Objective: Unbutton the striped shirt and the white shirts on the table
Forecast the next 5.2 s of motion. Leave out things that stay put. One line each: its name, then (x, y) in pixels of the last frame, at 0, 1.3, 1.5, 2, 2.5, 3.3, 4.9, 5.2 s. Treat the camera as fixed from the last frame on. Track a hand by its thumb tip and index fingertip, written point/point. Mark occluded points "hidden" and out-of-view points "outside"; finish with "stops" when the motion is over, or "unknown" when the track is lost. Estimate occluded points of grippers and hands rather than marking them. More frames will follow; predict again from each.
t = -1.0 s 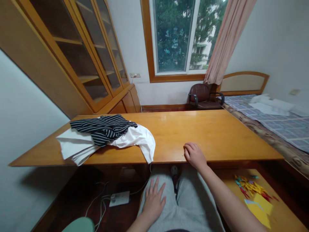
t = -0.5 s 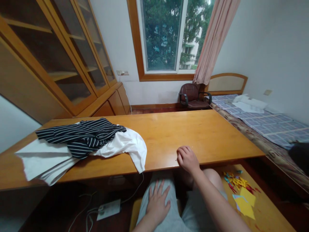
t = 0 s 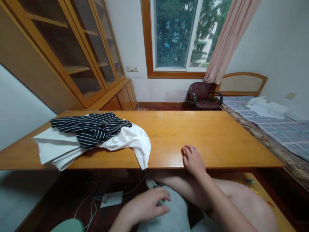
black shirt with white stripes: (93, 128) (63, 105) (47, 93) (153, 115) (177, 128) (162, 128) stops
crumpled white shirt: (129, 139) (129, 139) (129, 139) (129, 139) (121, 134) (135, 137) (132, 111) (128, 117)
left hand: (168, 212)/(173, 202) (48, 109)/(39, 108) (34, 94)/(39, 91) (152, 127)/(156, 122) (118, 142)/(124, 129) (141, 117)/(146, 116) (38, 83)/(44, 75) unknown
right hand: (187, 154)/(182, 149) (145, 153)/(142, 146) (133, 146)/(132, 140) (155, 130)/(158, 123) (183, 124)/(182, 124) (144, 133)/(153, 116) (183, 94)/(182, 93) (165, 108)/(164, 106)

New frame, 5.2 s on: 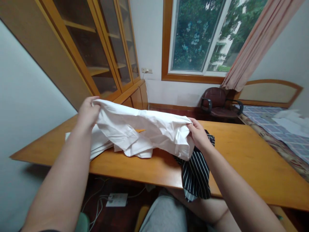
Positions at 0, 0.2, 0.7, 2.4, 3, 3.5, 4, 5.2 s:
black shirt with white stripes: (198, 166) (198, 166) (198, 166) (228, 147) (217, 112) (215, 168) (211, 170) (209, 156)
crumpled white shirt: (146, 129) (150, 134) (149, 144) (140, 139) stops
right hand: (186, 123)/(184, 120) (175, 131)/(173, 126) (182, 148)/(180, 146) unknown

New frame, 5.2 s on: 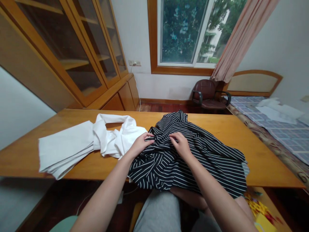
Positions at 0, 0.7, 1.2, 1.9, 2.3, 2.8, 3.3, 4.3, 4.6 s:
left hand: (155, 141)/(153, 137) (155, 151)/(159, 150) (158, 151)/(162, 151) (160, 149)/(162, 147) (162, 144)/(162, 143) (159, 141)/(159, 142) (160, 143)/(160, 144) stops
right hand: (171, 137)/(169, 137) (162, 150)/(159, 148) (165, 148)/(163, 150) (166, 149)/(165, 150) (165, 142)/(163, 145) stops

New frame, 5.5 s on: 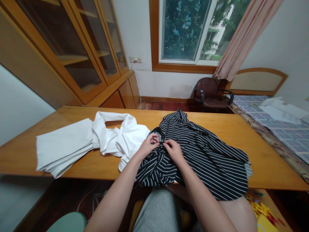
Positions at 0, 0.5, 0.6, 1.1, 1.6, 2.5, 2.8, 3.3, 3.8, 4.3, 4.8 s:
left hand: (159, 144)/(158, 137) (159, 146)/(160, 141) (159, 146)/(159, 141) (152, 141)/(151, 138) (150, 146)/(158, 143) (165, 145)/(170, 146) (165, 144)/(167, 145) (166, 143)/(165, 145) (167, 147)/(169, 144) stops
right hand: (164, 144)/(164, 146) (163, 145)/(162, 147) (163, 144)/(163, 147) (178, 134)/(176, 136) (175, 136)/(175, 143) (170, 147)/(169, 147) stops

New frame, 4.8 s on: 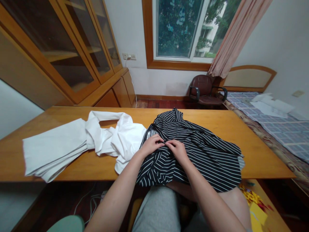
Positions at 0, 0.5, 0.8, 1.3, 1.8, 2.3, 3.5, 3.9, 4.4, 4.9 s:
left hand: (164, 144)/(164, 143) (164, 144)/(165, 144) (165, 145)/(165, 144) (164, 145)/(164, 145) (163, 145)/(164, 145) (162, 145)/(163, 145) (164, 148)/(162, 144) (163, 147)/(162, 147) (159, 148)/(160, 149) (163, 147)/(158, 153)
right hand: (167, 143)/(165, 144) (167, 143)/(166, 145) (167, 143)/(167, 144) (166, 144)/(165, 145) (165, 145)/(164, 146) (164, 145)/(163, 146) (171, 138)/(170, 139) (180, 131)/(180, 133) (172, 146)/(172, 144) (172, 143)/(171, 146)

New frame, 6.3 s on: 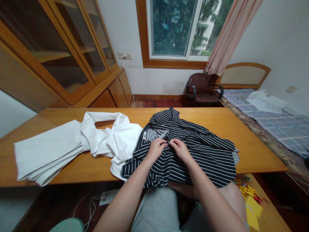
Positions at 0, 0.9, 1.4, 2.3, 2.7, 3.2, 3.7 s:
left hand: (167, 144)/(168, 144) (162, 146)/(167, 144) (157, 148)/(164, 147) (159, 147)/(162, 148) (170, 148)/(173, 147) (169, 146)/(170, 148) (169, 146)/(170, 149)
right hand: (171, 142)/(170, 145) (179, 136)/(178, 138) (177, 135)/(177, 132) (175, 148)/(173, 148) (177, 148)/(173, 148) (175, 149)/(173, 146) (174, 151)/(170, 150)

